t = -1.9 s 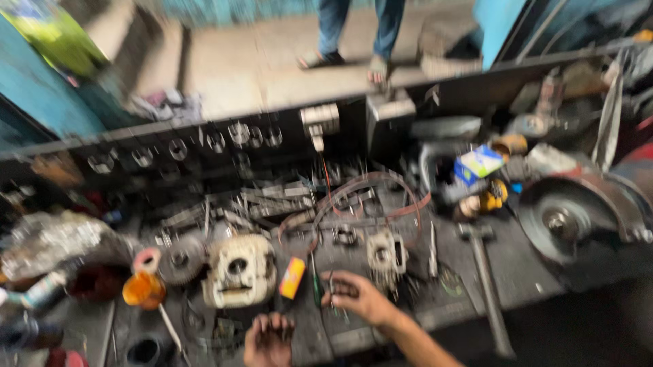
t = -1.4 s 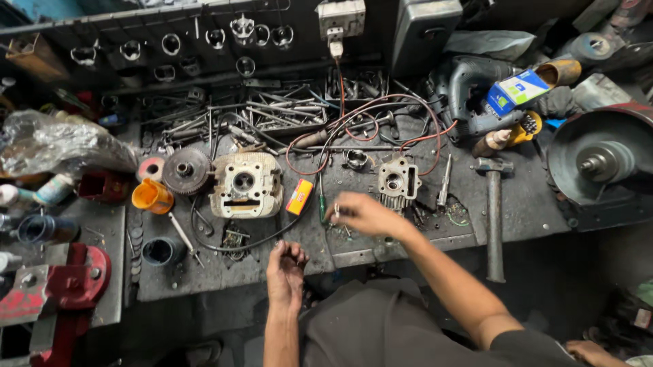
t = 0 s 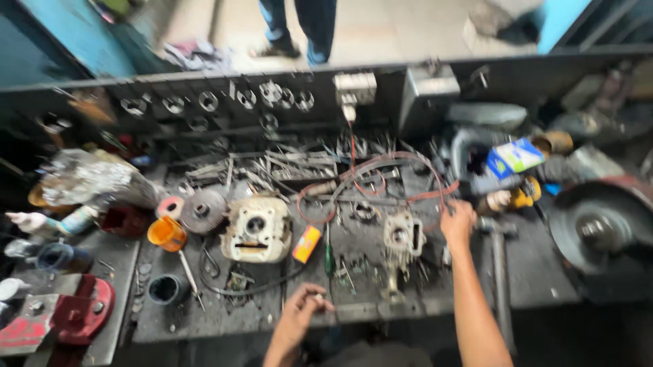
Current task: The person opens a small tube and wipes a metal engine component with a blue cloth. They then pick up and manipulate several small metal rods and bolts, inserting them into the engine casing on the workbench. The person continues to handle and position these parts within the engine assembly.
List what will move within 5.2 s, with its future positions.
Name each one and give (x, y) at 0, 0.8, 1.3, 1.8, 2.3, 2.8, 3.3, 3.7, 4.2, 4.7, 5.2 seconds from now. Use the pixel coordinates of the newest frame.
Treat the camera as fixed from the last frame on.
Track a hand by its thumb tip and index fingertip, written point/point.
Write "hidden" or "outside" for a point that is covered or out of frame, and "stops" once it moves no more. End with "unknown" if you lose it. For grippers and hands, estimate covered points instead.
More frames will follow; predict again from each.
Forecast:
thin steel valve rod: (446, 208) (309, 289) (314, 294) (319, 298) (320, 320) outside (295, 359) (319, 361) outside outside outside
small metal valve guide sleeve: (318, 298) hidden hidden (304, 292) (307, 318) (242, 365) (275, 353) (299, 353) (286, 359) outside hidden
left hand: (318, 299)/(325, 292) (292, 278)/(295, 273) (304, 267)/(310, 265) (311, 287)/(320, 284) (307, 319)/(319, 314) outside/(249, 351) (276, 359)/(279, 345) (300, 357)/(306, 344) (285, 365)/(292, 351) outside outside
right hand: (441, 202)/(449, 196) (321, 297)/(313, 283) unknown

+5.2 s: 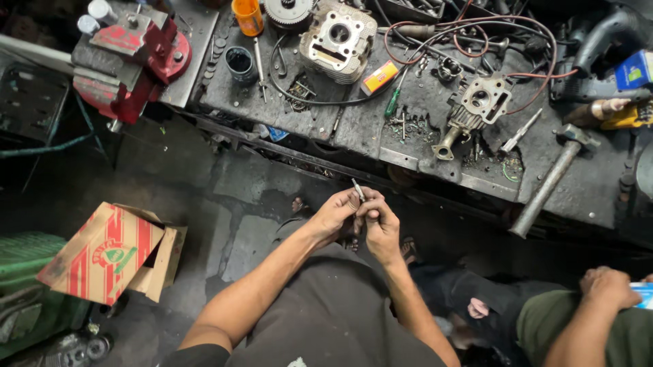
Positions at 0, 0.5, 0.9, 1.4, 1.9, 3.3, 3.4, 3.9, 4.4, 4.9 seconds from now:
thin steel valve rod: (360, 194) (321, 179) (283, 173) (285, 195) (280, 205) (318, 266) (328, 256) (341, 187) (359, 187) (409, 170)
small metal valve guide sleeve: hidden hidden hidden hidden hidden hidden hidden (339, 170) (350, 179) (391, 162)
left hand: (358, 195)/(375, 196) (311, 176)/(329, 179) (272, 165)/(291, 172) (292, 178)/(296, 188) (277, 215)/(285, 216) (313, 258)/(326, 258) (324, 245)/(331, 246) (333, 168)/(347, 176) (345, 182)/(355, 178) (395, 159)/(400, 160)
right hand: (368, 209)/(361, 214) (324, 193)/(319, 198) (290, 197)/(278, 189) (279, 223)/(272, 207) (280, 229)/(271, 220) (324, 297)/(312, 291) (333, 286)/(321, 278) (346, 213)/(337, 207) (371, 196)/(359, 206) (432, 178)/(414, 188)

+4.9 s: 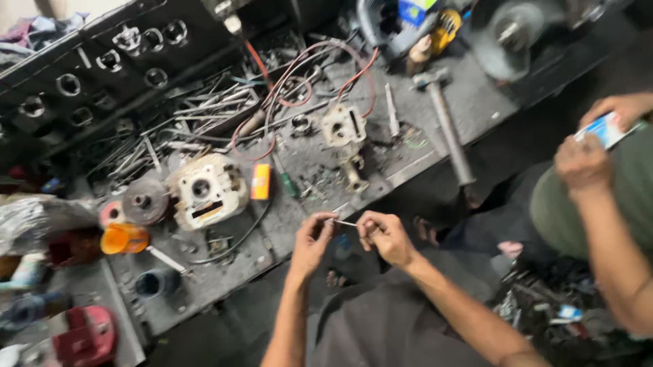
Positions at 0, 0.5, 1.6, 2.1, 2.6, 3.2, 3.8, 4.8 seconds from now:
thin steel valve rod: (347, 224) (365, 182) (319, 183) (288, 174) (287, 176) (299, 183) (299, 177) (284, 174)
small metal valve guide sleeve: (330, 229) (345, 187) hidden hidden hidden (272, 179) hidden (265, 171)
left hand: (331, 223)/(335, 218) (348, 191)/(349, 184) (309, 194)/(308, 184) (276, 179)/(275, 162) (285, 177)/(275, 156) (287, 175)/(287, 167) (292, 177)/(290, 168) (290, 177)/(273, 160)
right hand: (366, 221)/(364, 236) (388, 168)/(388, 186) (335, 169)/(342, 185) (308, 174)/(309, 186) (303, 177)/(306, 187) (310, 178)/(312, 187) (305, 178)/(306, 186) (306, 178)/(306, 186)

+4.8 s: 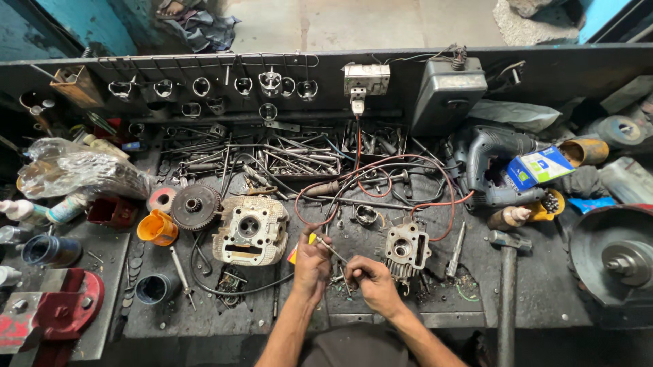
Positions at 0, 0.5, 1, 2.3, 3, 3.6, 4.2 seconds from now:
thin steel valve rod: (335, 253) (340, 254) (347, 252) (343, 250) (342, 250) (345, 258) (340, 276)
left hand: (338, 258)/(331, 234) (339, 254)/(337, 242) (341, 251)/(349, 238) (333, 236)/(337, 226) (332, 253)/(333, 247) (335, 263)/(335, 253) (341, 284)/(342, 270)
right hand: (353, 269)/(350, 278) (358, 274)/(352, 279) (351, 268)/(352, 262) (350, 256)/(345, 251) (359, 257)/(354, 266) (362, 255)/(360, 269) (351, 270)/(355, 281)

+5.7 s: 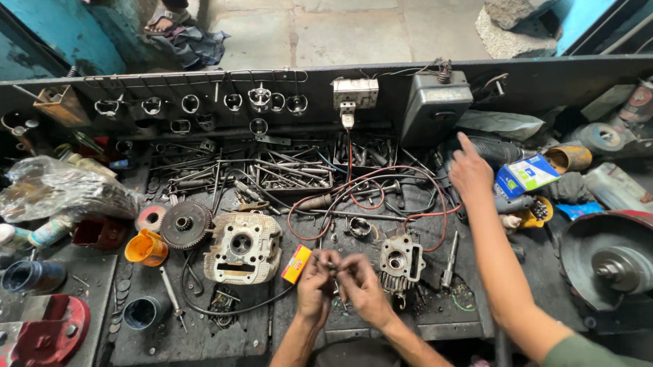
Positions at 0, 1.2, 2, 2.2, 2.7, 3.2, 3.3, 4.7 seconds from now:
left hand: (323, 262)/(325, 263) (328, 317)/(328, 312) (319, 273)/(325, 263) (319, 270)/(324, 263) (322, 268)/(326, 263) (321, 283)/(327, 271) (320, 282)/(327, 271) (318, 273)/(321, 260)
right hand: (340, 274)/(341, 268) (344, 267)/(340, 263) (351, 277)/(350, 289) (350, 277)/(350, 289) (354, 278)/(353, 290) (357, 276)/(359, 289) (355, 276)/(359, 289) (346, 284)/(340, 294)

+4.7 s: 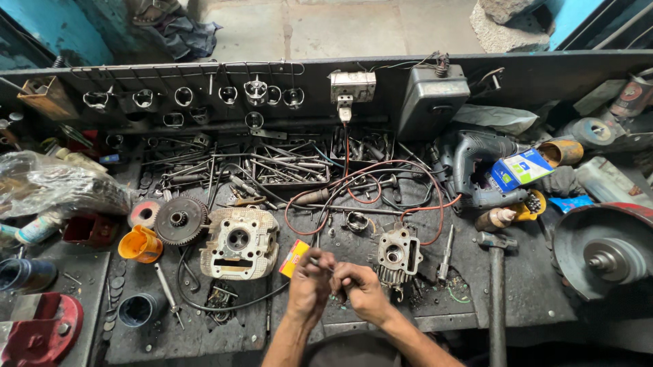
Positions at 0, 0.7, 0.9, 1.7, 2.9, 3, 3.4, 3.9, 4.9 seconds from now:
thin steel valve rod: (329, 270) (325, 266) (325, 263) (326, 260) (325, 259) (322, 260) (320, 260) (316, 260) (330, 262)
left hand: (317, 266)/(319, 253) (312, 258)/(312, 240) (319, 262)/(320, 243) (322, 260)/(320, 240) (318, 262)/(321, 244) (306, 259)/(311, 240) (314, 258)/(304, 240) stops

